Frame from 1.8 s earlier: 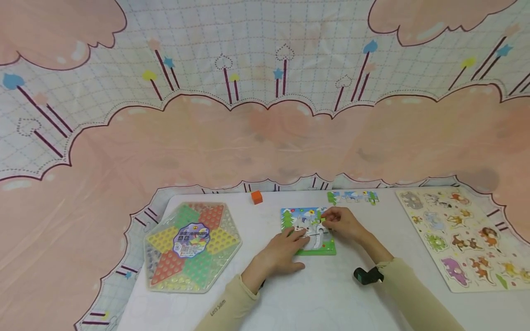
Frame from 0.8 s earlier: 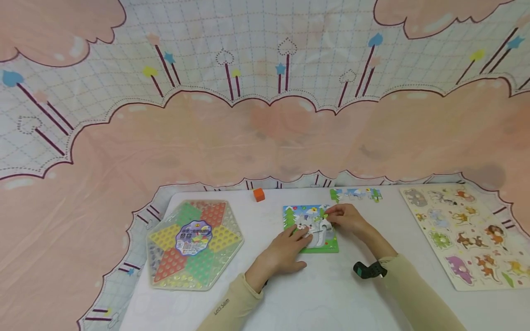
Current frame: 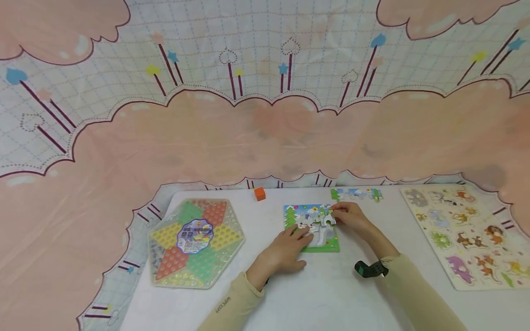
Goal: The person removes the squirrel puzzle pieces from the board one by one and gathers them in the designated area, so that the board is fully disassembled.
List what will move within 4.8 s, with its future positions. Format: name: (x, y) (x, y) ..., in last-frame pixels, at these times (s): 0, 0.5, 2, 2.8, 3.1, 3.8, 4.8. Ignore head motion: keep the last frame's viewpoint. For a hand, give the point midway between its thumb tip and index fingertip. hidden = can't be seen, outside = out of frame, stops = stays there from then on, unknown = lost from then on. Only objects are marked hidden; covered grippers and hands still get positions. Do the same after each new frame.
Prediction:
jigsaw piece with tail tip and greenery: (328, 219) (338, 214) (381, 210) (379, 209) stops
left hand: (304, 249) (305, 249) (303, 249) (303, 249) (303, 249) (304, 246) (291, 235)
right hand: (325, 212) (336, 207) (381, 205) stops

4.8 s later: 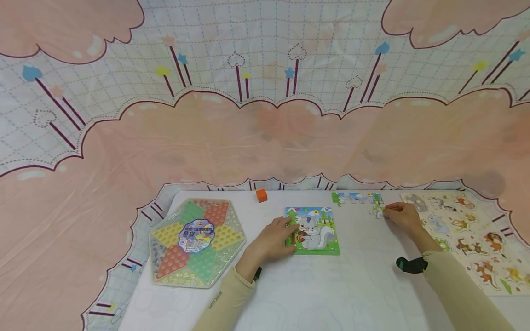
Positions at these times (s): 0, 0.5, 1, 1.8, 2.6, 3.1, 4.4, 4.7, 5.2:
jigsaw piece with squirrel face: (311, 227) (311, 227) (311, 227) (311, 227) (311, 227) (312, 227) (331, 211) (347, 209) (357, 210)
right hand: (379, 210) (378, 211) (378, 210) (358, 205) (312, 219) (304, 227) (328, 205) (345, 202) (356, 202)

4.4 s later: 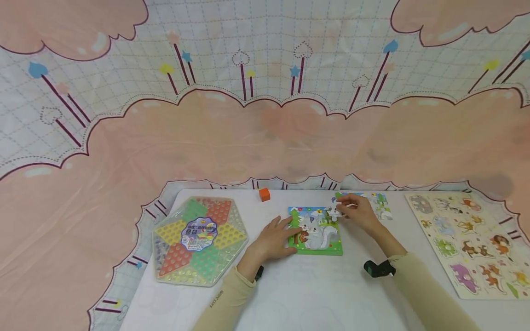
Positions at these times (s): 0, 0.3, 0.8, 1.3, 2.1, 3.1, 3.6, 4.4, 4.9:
jigsaw piece with squirrel face: (335, 211) (350, 209) (361, 211) stops
right hand: (331, 205) (349, 202) (360, 203) (361, 206) (361, 209) (357, 210) (356, 207) (318, 214) (300, 225)

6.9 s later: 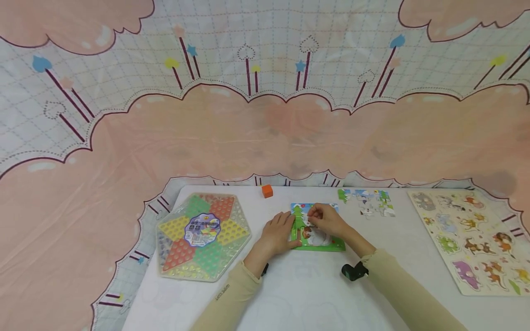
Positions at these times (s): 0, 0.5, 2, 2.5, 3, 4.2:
jigsaw piece with green tree: (301, 222) (301, 221) (341, 207) (348, 208) stops
right hand: (303, 218) (304, 215) (344, 202) (349, 203) (343, 208) (343, 208)

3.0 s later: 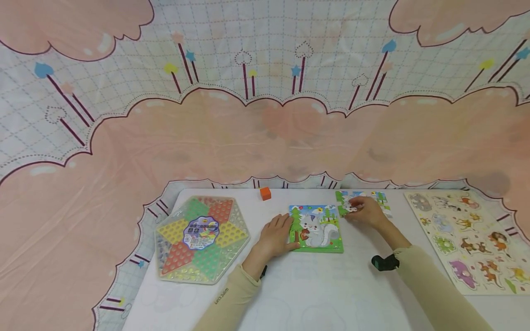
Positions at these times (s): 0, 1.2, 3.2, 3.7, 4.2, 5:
right hand: (341, 210) (340, 210) (324, 236) stops

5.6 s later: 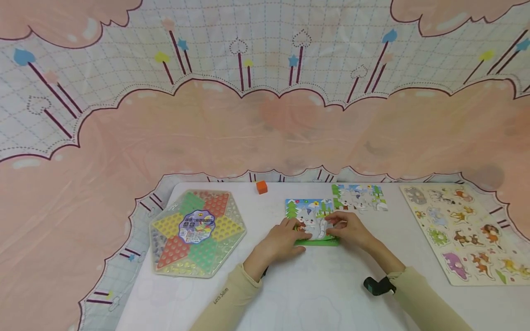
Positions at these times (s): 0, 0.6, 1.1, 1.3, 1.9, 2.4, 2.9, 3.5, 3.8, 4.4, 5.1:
jigsaw corner piece with tail base and grass: (326, 232) (328, 231) (329, 229) (339, 221) (346, 222) (356, 217) (363, 216) (374, 217) (380, 219) stops
right hand: (320, 226) (323, 224) (324, 222) (334, 214) (345, 217) (356, 213) (363, 211) (375, 212) (379, 213) (383, 215) (383, 217)

